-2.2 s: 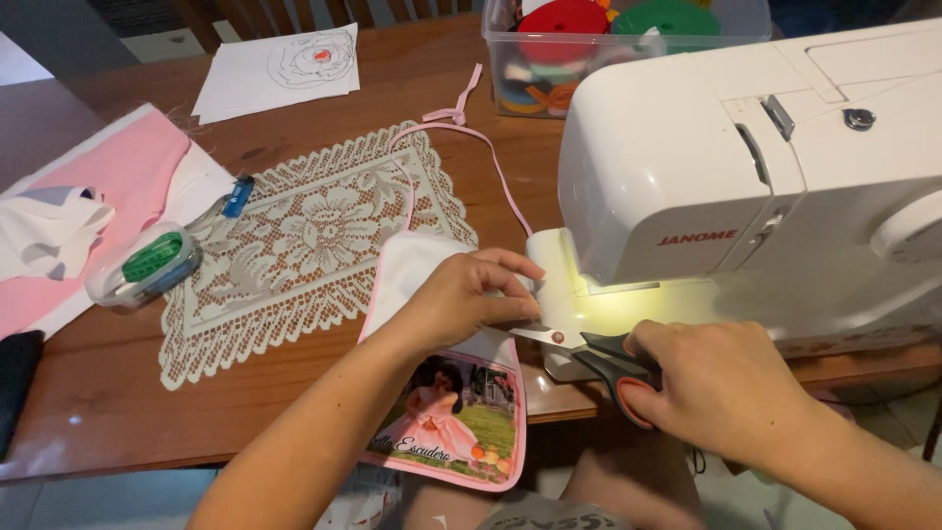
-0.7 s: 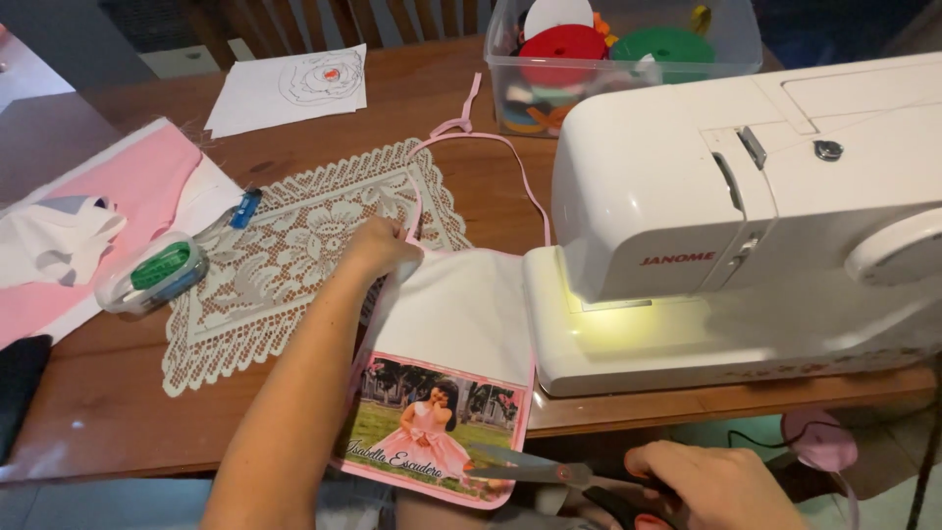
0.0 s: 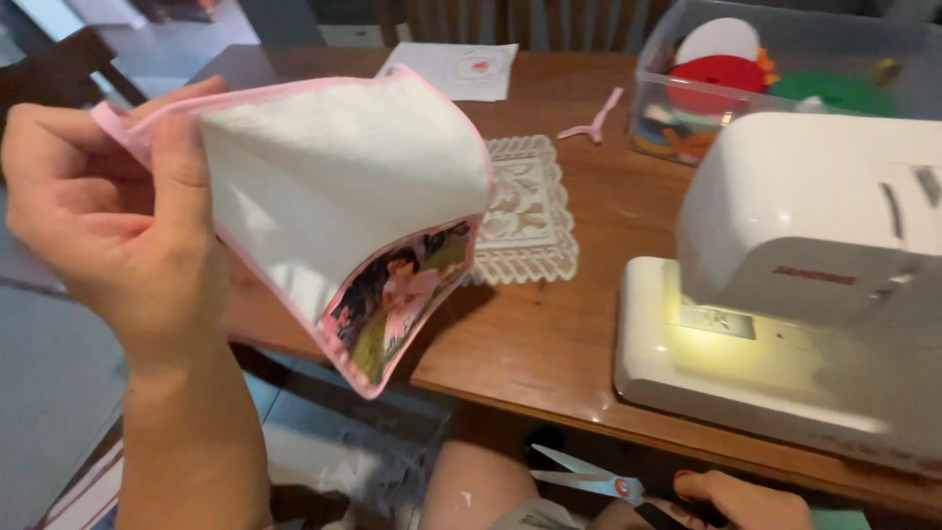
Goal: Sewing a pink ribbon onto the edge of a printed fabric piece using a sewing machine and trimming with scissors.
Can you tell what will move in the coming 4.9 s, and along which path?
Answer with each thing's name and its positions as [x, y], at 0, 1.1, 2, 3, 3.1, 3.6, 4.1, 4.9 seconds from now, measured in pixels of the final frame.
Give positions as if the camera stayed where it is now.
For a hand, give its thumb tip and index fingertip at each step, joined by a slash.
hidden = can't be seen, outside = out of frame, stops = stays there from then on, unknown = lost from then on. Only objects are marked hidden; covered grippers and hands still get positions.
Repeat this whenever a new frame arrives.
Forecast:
scissors with black and red handles: [630, 490] [542, 428] [491, 311] [510, 333] [503, 327] [472, 312] stops
white photo bib with pink trim: [361, 221] outside [77, 455] hidden hidden hidden hidden hidden
small clear container with green measuring tape: [305, 198] [305, 198] [314, 202] [496, 155] stops
stack of pink and white fabric pieces: [259, 158] [259, 158] [259, 158] [259, 158] [259, 158] [248, 154] [239, 159] [250, 160]
left hand: [176, 110]/[138, 151] outside [301, 225]/[292, 205] [415, 156]/[427, 127] [354, 156]/[361, 129] [300, 136]/[301, 144] [297, 129]/[290, 123] [326, 140]/[325, 141]
right hand: [679, 514]/[668, 491] [551, 468]/[570, 413] [501, 337]/[503, 327] [523, 356]/[529, 344] [523, 347]/[525, 339] [427, 220]/[435, 211] [359, 147]/[358, 138] [350, 121]/[350, 117]

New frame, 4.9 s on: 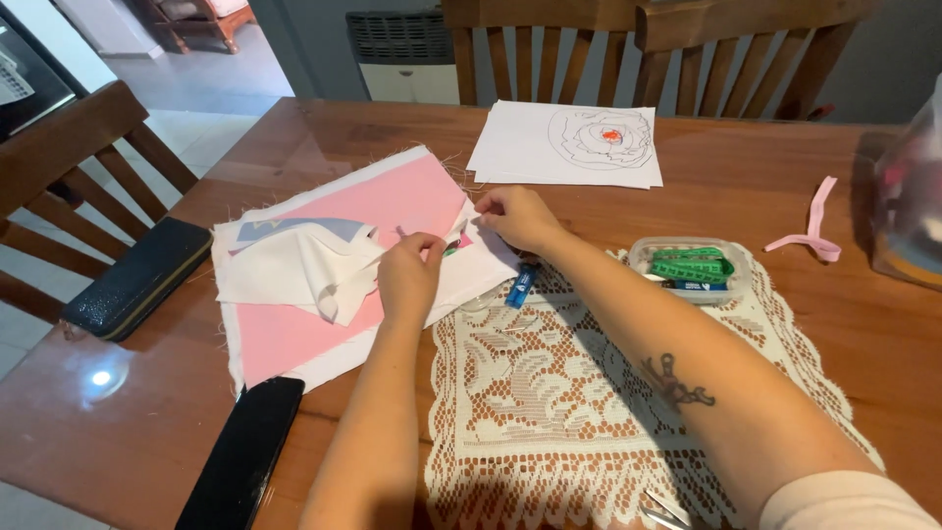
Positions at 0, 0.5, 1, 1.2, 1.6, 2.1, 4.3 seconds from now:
stack of pink and white fabric pieces: [331, 265] [332, 252] [331, 260] [297, 247] [260, 275] [256, 276] [276, 258]
pink Minnie Mouse printed fabric: hidden hidden [427, 238] [396, 245] [375, 254] [375, 254] [776, 460]
left hand: [444, 246]/[441, 246] [333, 244]/[322, 235] [392, 235]/[390, 242] [267, 241]/[269, 252] [204, 306]/[205, 320] [310, 255]/[259, 245] [248, 235]/[249, 249]
right hand: [477, 222]/[474, 214] [462, 240]/[468, 228] [439, 221]/[440, 212] [448, 253]/[455, 240] [439, 251]/[440, 219] [432, 232]/[427, 227] outside

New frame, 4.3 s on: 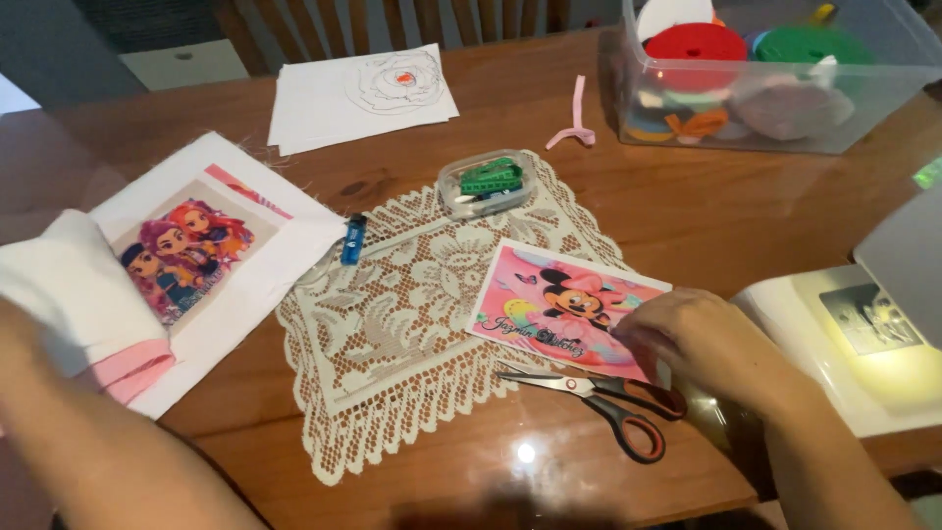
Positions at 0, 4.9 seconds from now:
right hand: [647, 344]/[627, 342] outside

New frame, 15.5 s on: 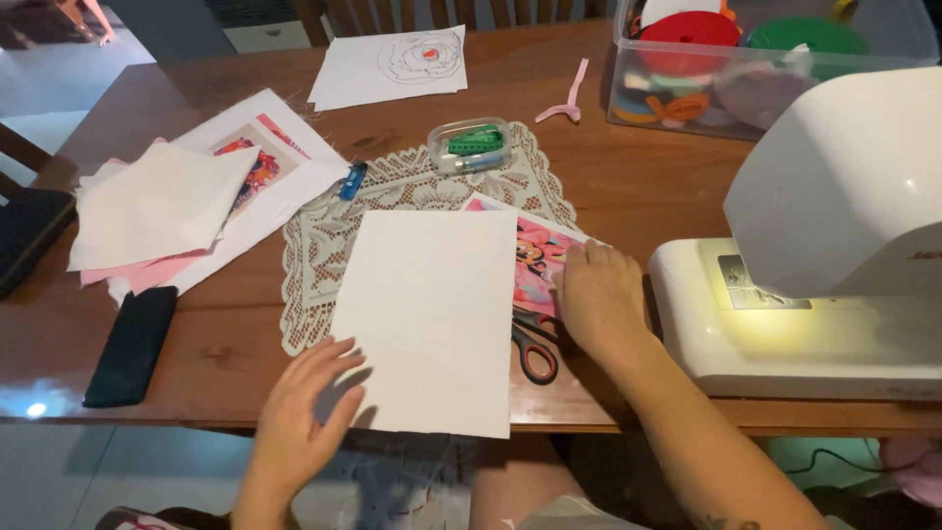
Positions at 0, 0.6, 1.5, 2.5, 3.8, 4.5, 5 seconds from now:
scissors with black and red handles: [530, 339] [536, 344] [575, 318] [268, 328] [261, 337] stops
pink Minnie Mouse printed fabric: [537, 262] [557, 248] [557, 248] [586, 286] [560, 358] [573, 369] [588, 337]
plain white fabric rectangle: [427, 321] [422, 319] [424, 315] [506, 277] stops
left hand: [359, 389]/[366, 361] [459, 354]/[443, 305] [511, 373]/[486, 311] [273, 331]/[236, 354] [563, 403]/[583, 313] [450, 369]/[465, 365] [457, 381]/[458, 364]
right hand: [558, 276]/[575, 258] [514, 317]/[542, 307] [571, 328]/[583, 332] [595, 298]/[607, 277] [592, 404]/[557, 383] [651, 346]/[647, 322] [663, 348]/[665, 325]

